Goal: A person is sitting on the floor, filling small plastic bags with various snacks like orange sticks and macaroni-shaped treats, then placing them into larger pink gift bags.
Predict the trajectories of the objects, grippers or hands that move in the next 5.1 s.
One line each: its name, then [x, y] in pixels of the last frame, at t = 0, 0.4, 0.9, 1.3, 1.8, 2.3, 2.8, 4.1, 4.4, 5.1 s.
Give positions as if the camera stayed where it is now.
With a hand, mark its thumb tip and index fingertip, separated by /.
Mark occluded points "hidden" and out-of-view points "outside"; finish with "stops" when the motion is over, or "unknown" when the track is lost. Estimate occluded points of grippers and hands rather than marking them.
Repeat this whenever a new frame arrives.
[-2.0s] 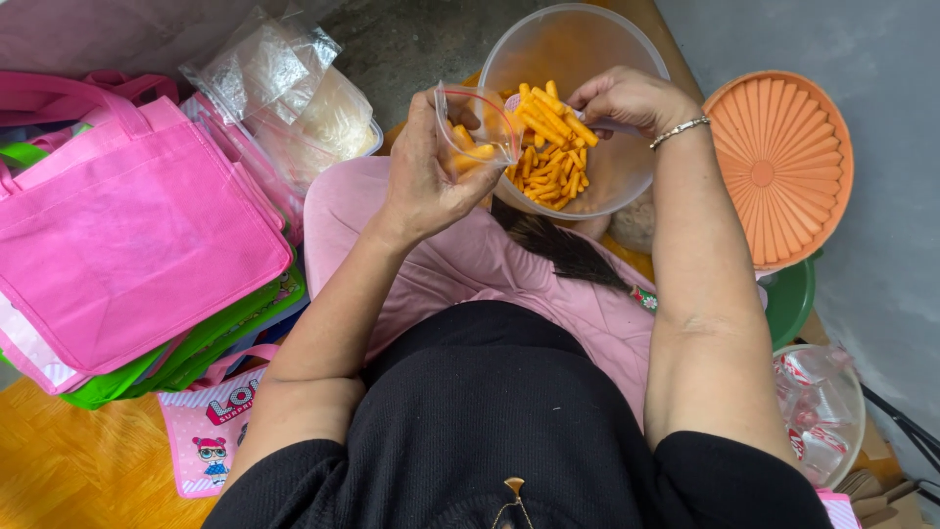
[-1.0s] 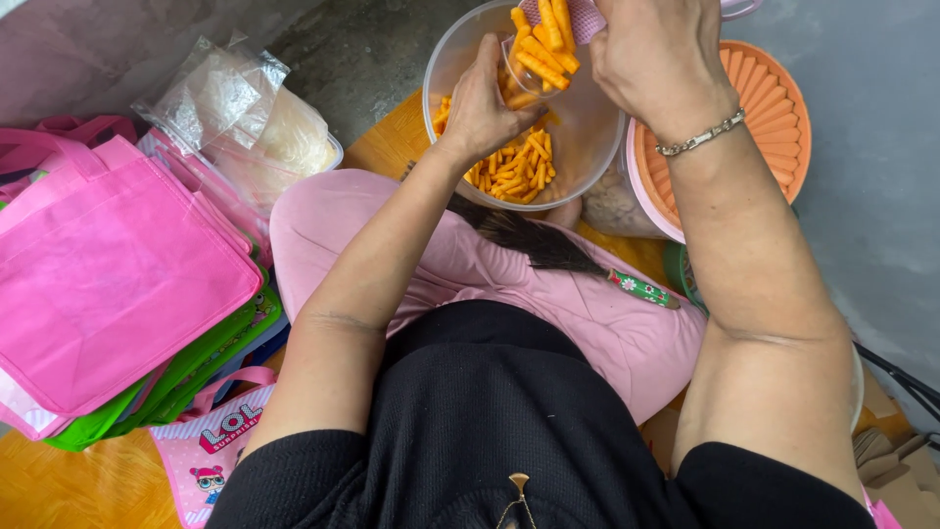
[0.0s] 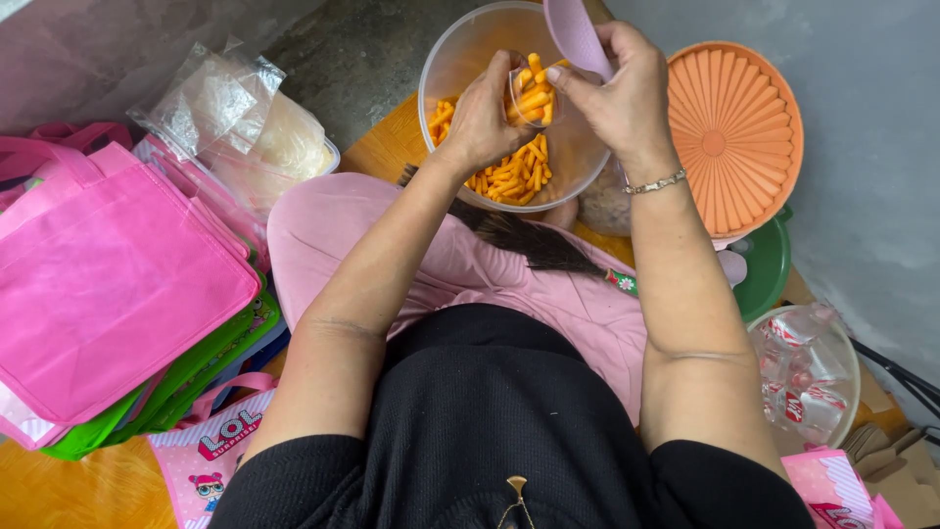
small clear bag of orange sticks: [530, 96] [526, 100] [526, 103] [508, 97] [534, 152] [543, 198] [550, 241] [576, 317] stops
lilac rice paddle: [580, 41] [572, 42] [576, 35] [547, 87] [594, 118] [615, 155] [617, 212] [624, 298] [652, 300] [636, 303]
left hand: [545, 118]/[522, 76] [553, 116]/[518, 75] [540, 121]/[513, 79] [536, 107]/[500, 67] [547, 174]/[564, 112] [552, 159]/[577, 151] [578, 230]/[580, 199] [601, 297]/[598, 285] [607, 310]/[611, 286] [602, 304]/[598, 304]
right hand: [549, 74]/[577, 45] [565, 75]/[575, 52] [572, 62]/[571, 57] [542, 115]/[548, 84] [574, 129]/[579, 120] [592, 164]/[601, 160] [581, 223]/[599, 209] [610, 306]/[615, 304] [622, 298]/[633, 305] [613, 302]/[620, 303]

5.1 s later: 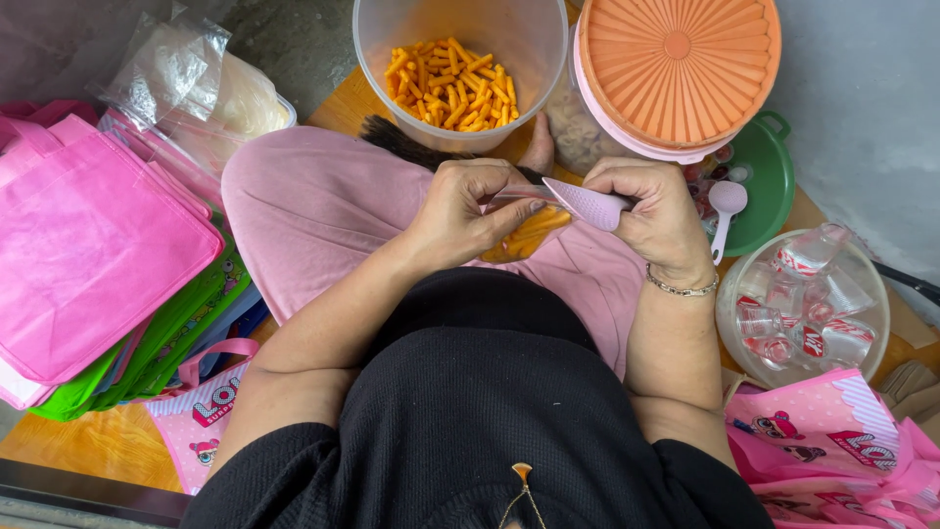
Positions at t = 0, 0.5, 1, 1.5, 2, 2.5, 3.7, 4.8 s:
small clear bag of orange sticks: [526, 228] [516, 238] [511, 242] [511, 246] [507, 246] [510, 239] [518, 234] [524, 225]
lilac rice paddle: [587, 204] [572, 197] [555, 204] [561, 202] [552, 203] [565, 205] [553, 202] [562, 209]
left hand: [542, 201]/[540, 203] [536, 201]/[529, 208] [533, 197]/[524, 204] [535, 198]/[536, 198] [529, 197]/[520, 202] [524, 196]/[525, 197] [526, 196]/[523, 206] [522, 183]/[522, 191]
right hand: [563, 207]/[572, 208] [542, 209]/[552, 199] [536, 204]/[547, 203] [536, 203]/[549, 210] [534, 205]/[546, 203] [544, 207]/[557, 209] [537, 206]/[549, 205] [542, 212]/[563, 214]

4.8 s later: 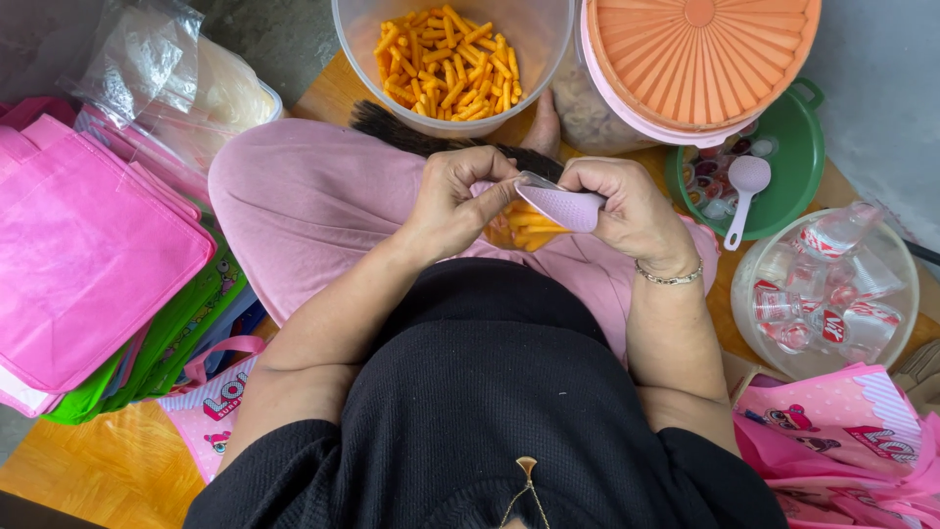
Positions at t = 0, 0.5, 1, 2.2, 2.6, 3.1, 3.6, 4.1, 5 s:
small clear bag of orange sticks: [524, 220] [529, 222] [571, 186] [452, 33] stops
lilac rice paddle: [564, 207] [605, 210] [698, 126] [863, 47] [868, 35] [687, 88] [571, 70] [562, 36] outside
orange round lid: [699, 22] [699, 22] [699, 22] [699, 22] [727, 27] [522, 96] [432, 33] outside outside
left hand: [521, 181]/[521, 189] [521, 169]/[520, 184] [508, 138]/[522, 139] [192, 79]/[191, 68] [258, 83]/[258, 71] [299, 86]/[336, 61] [399, 118]/[344, 56] [448, 66]/[373, 8] [376, 73]/[298, 8]
right hand: [543, 211]/[565, 212] [569, 212]/[593, 226] [632, 143]/[616, 152] [834, 67]/[837, 109] [837, 75]/[840, 88] [647, 122]/[650, 128] [539, 95]/[555, 73] [551, 63]/[575, 27] [575, 50]/outside

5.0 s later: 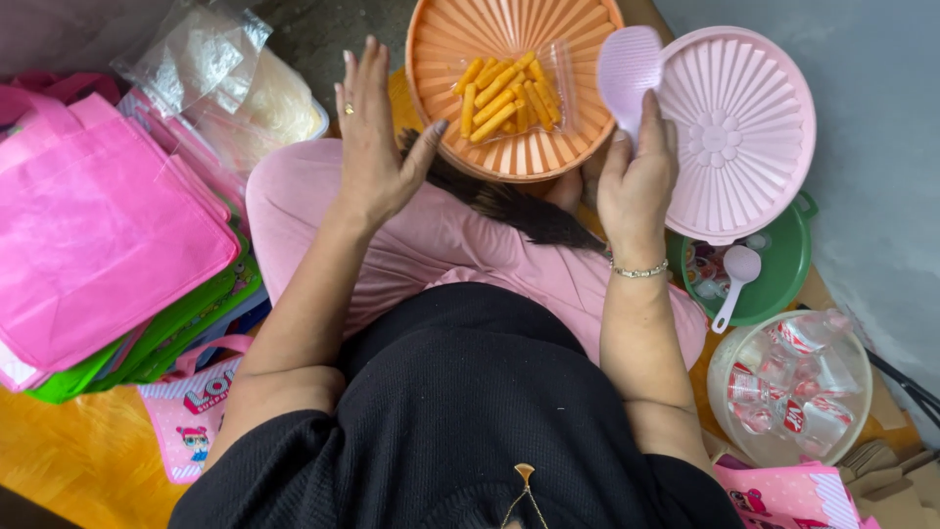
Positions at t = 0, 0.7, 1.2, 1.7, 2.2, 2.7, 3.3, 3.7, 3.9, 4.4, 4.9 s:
lilac rice paddle: [630, 85] [591, 83] stops
pack of clear plastic bags: [206, 68] [206, 68] [238, 73] [247, 74] [229, 83] stops
left hand: [440, 122]/[381, 48] [190, 103]/[193, 114] [255, 87]/[218, 53] [234, 81]/[231, 84] [309, 128]/[290, 138] [331, 129]/[301, 117] [320, 136]/[312, 134] [319, 134]/[293, 136] [324, 128]/[290, 134] [272, 123]/[280, 114] [253, 77]/[239, 79]
right hand: [623, 136]/[647, 91] [558, 205]/[551, 198] [530, 251]/[527, 241] [525, 253]/[521, 244] [519, 260]/[517, 249] stops

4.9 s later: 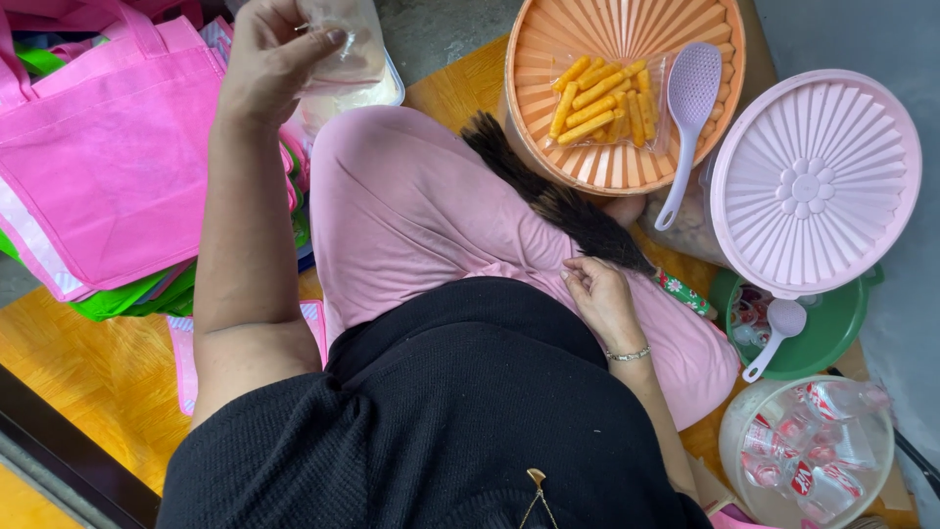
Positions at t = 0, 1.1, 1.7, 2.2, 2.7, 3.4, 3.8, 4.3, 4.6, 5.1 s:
small empty clear zip bag: [338, 51] [594, 216] [727, 207] [702, 212] [674, 277] [622, 322] [660, 278] [655, 288] [670, 297] [678, 263]
left hand: [346, 36]/[333, 36] [585, 193]/[563, 191] [373, 27]/[349, 71] [404, 77]/[388, 43] [674, 288]/[653, 280] [675, 325]/[639, 299] [653, 280]/[619, 269] [608, 296]/[591, 281] [606, 319]/[612, 300] [624, 319]/[685, 231]
right hand: [564, 274]/[563, 264] [653, 225]/[623, 228] [717, 252]/[716, 246] [729, 247]/[716, 248] [744, 268]/[714, 231] [694, 286]/[687, 302] [714, 279]/[703, 291] [748, 283]/[728, 298] [776, 282]/[749, 292] [673, 287]/[669, 286]

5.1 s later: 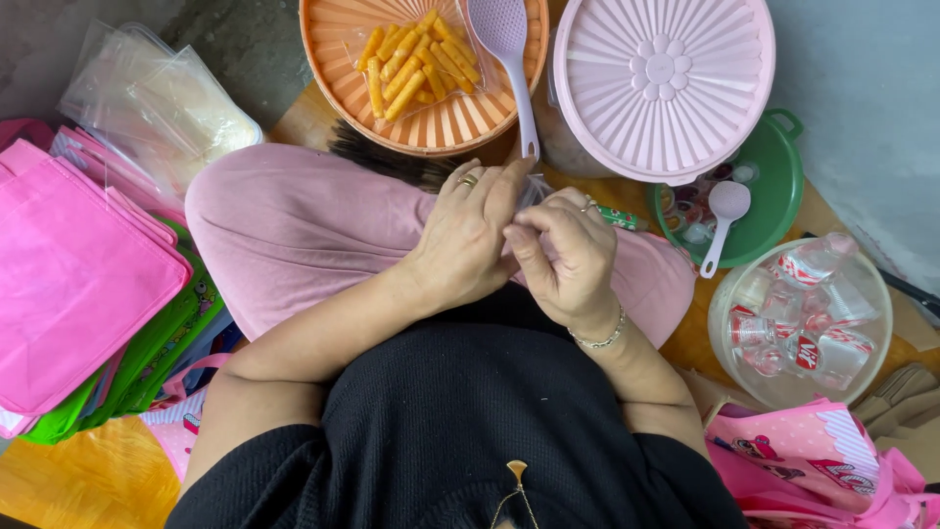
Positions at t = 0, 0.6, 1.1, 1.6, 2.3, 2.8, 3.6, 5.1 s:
lilac rice paddle: [505, 41] [505, 41] [505, 41] [505, 41] [505, 41] [505, 41] [536, 11] [658, 61]
pale pink round lid: [661, 68] [660, 68] [668, 55] [767, 61] [783, 160] [771, 153] stops
small empty clear zip bag: [532, 191] [498, 214] [495, 220] [488, 221] [488, 221] [469, 222] [454, 201] [524, 117]
left hand: [525, 265]/[528, 158] [515, 233]/[505, 164] [512, 235]/[505, 171] [507, 236]/[498, 176] [504, 237]/[496, 181] [487, 230]/[477, 175] [471, 208]/[453, 154] [559, 168]/[521, 86]
right hand: [518, 216]/[523, 217] [682, 189]/[683, 171] [690, 171]/[688, 156] [784, 145]/[792, 134] [720, 228]/[749, 219] [710, 170]/[707, 172] [559, 69]/[568, 66] [677, 64]/[660, 63]

